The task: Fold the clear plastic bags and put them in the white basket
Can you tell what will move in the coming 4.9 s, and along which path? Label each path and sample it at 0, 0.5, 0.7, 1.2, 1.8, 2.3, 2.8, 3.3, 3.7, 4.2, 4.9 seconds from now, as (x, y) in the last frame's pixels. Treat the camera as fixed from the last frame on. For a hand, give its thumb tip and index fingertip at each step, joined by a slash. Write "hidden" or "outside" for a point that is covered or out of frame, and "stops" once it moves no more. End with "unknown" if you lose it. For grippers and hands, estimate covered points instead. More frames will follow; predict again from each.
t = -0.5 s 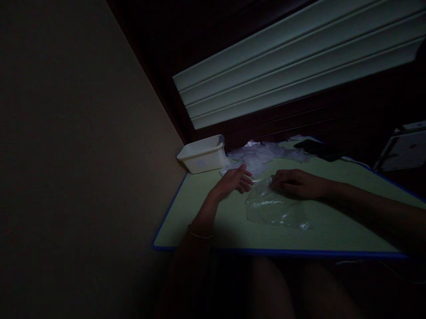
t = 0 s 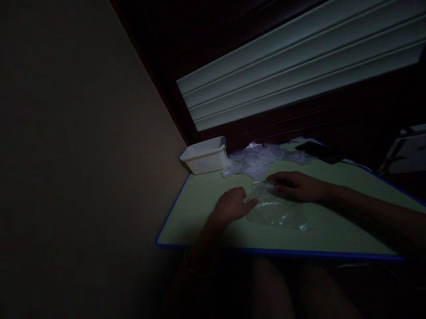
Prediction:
clear plastic bag: (274, 206) (275, 206) (274, 206) (274, 205) (273, 206) (267, 206) (270, 206) (267, 208) (265, 208) (268, 212) (268, 214)
left hand: (257, 201)/(247, 200) (253, 191)/(250, 198) (257, 194)/(252, 195) (250, 200)/(249, 186) (250, 195)/(250, 183) (246, 193)/(248, 184) (256, 197)/(249, 191) (248, 194)/(248, 197) (244, 195)/(243, 198) (242, 195)/(242, 196) (240, 198)/(241, 194)
right hand: (276, 188)/(267, 182) (274, 186)/(267, 181) (274, 187)/(266, 178) (275, 186)/(266, 176) (266, 196)/(257, 183) (267, 189)/(261, 189) (264, 181)/(260, 181) (260, 182)/(255, 176) (253, 182)/(252, 184) (253, 182)/(256, 185) (264, 194)/(259, 192)

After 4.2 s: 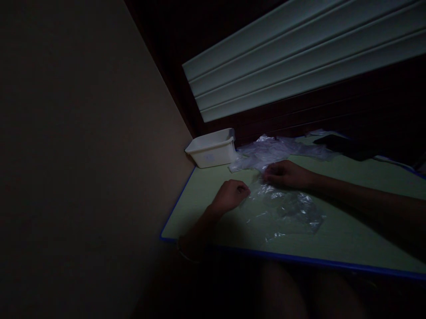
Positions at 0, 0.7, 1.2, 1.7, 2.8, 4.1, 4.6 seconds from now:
clear plastic bag: (280, 212) (280, 214) (279, 216) (279, 214) (277, 214) (265, 207) (277, 215)
left hand: (250, 192)/(250, 193) (248, 195)/(250, 191) (251, 203)/(254, 197) (249, 207)/(253, 200) (238, 224)/(235, 201) (249, 189)/(246, 192) (244, 202)/(245, 202)
right hand: (264, 179)/(267, 182) (277, 192)/(270, 190) (280, 189)/(275, 193) (277, 191)/(267, 184) (277, 192)/(268, 186) (276, 170)/(271, 172) (275, 181)/(263, 177)

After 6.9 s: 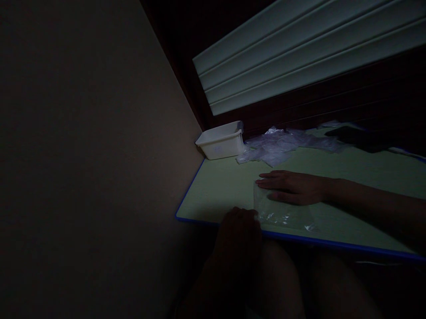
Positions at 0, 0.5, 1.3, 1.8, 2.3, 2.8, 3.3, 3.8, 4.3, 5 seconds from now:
left hand: (255, 221)/(258, 215) (251, 204)/(256, 188) (252, 214)/(256, 196) (255, 214)/(258, 192) (252, 236)/(258, 206) (253, 262)/(260, 222) (254, 226)/(250, 226) (251, 221)/(252, 226) (250, 224)/(254, 214) (248, 196)/(251, 192)
right hand: (275, 198)/(256, 185) (275, 200)/(256, 185) (276, 200)/(258, 187) (275, 200)/(258, 186) (276, 200)/(258, 187) (275, 200)/(258, 187) (275, 199)/(259, 187) (274, 200)/(257, 186) (274, 200)/(257, 186) (283, 162)/(282, 166)

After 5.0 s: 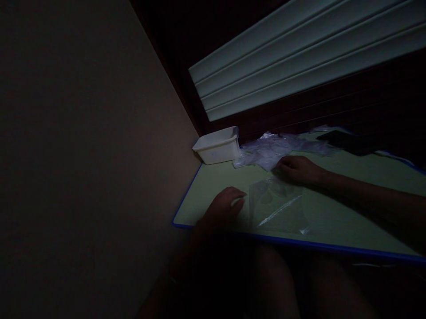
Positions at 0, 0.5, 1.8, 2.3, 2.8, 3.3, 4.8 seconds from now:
clear plastic bag: (276, 206) (278, 208) (279, 206) (279, 207) (277, 198) (273, 192) (274, 192)
left hand: (244, 201)/(247, 196) (256, 186)/(251, 187) (263, 180)/(263, 174) (272, 179)/(272, 180) (265, 171)/(265, 172) (262, 167)/(261, 168) (262, 165)/(262, 165)
right hand: (278, 166)/(277, 170) (277, 167)/(276, 172) (275, 177)/(271, 172) (272, 178)/(267, 174) (274, 169)/(274, 171) (276, 171)/(280, 176) (277, 176)/(268, 174)

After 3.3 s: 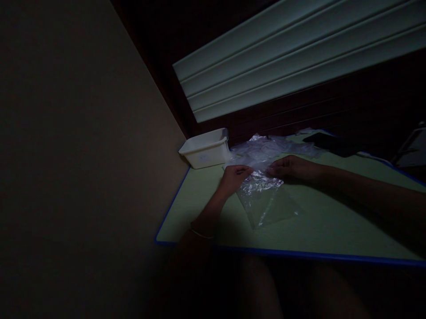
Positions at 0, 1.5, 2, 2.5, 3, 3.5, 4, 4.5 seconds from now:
clear plastic bag: (266, 197) (267, 196) (271, 197) (282, 203) (287, 212) (267, 176) (262, 167) (264, 167)
left hand: (253, 170)/(252, 171) (254, 168)/(253, 168) (253, 169)/(252, 170) (258, 179)/(256, 182) (260, 192)/(257, 196) (244, 171)/(245, 173) (241, 168)/(241, 169) (236, 169)/(240, 165)
right hand: (269, 174)/(273, 179) (270, 179)/(260, 177) (268, 178)/(265, 178) (272, 185)/(270, 187) (276, 192)/(274, 194) (280, 164)/(274, 169) (278, 164)/(272, 161) (280, 159)/(279, 159)

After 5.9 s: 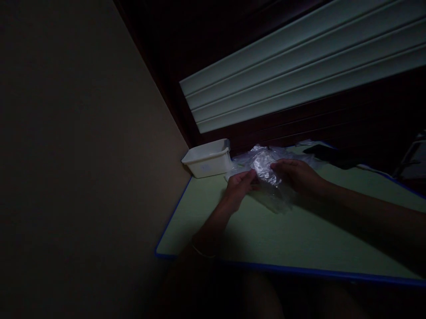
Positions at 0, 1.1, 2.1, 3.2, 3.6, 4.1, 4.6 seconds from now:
clear plastic bag: (269, 181) (270, 194) (263, 189) (266, 190) (266, 188) (266, 185) (268, 188)
left hand: (254, 170)/(260, 175) (263, 176)/(263, 181) (250, 170)/(251, 175) (261, 179)/(259, 182) (259, 177)/(259, 180) (259, 177)/(258, 177) (254, 178)/(257, 172)
right hand: (269, 167)/(275, 170) (268, 167)/(271, 174) (269, 178)/(276, 187) (268, 175)/(270, 183) (267, 178)/(266, 182) (269, 177)/(268, 177) (275, 174)/(269, 177)

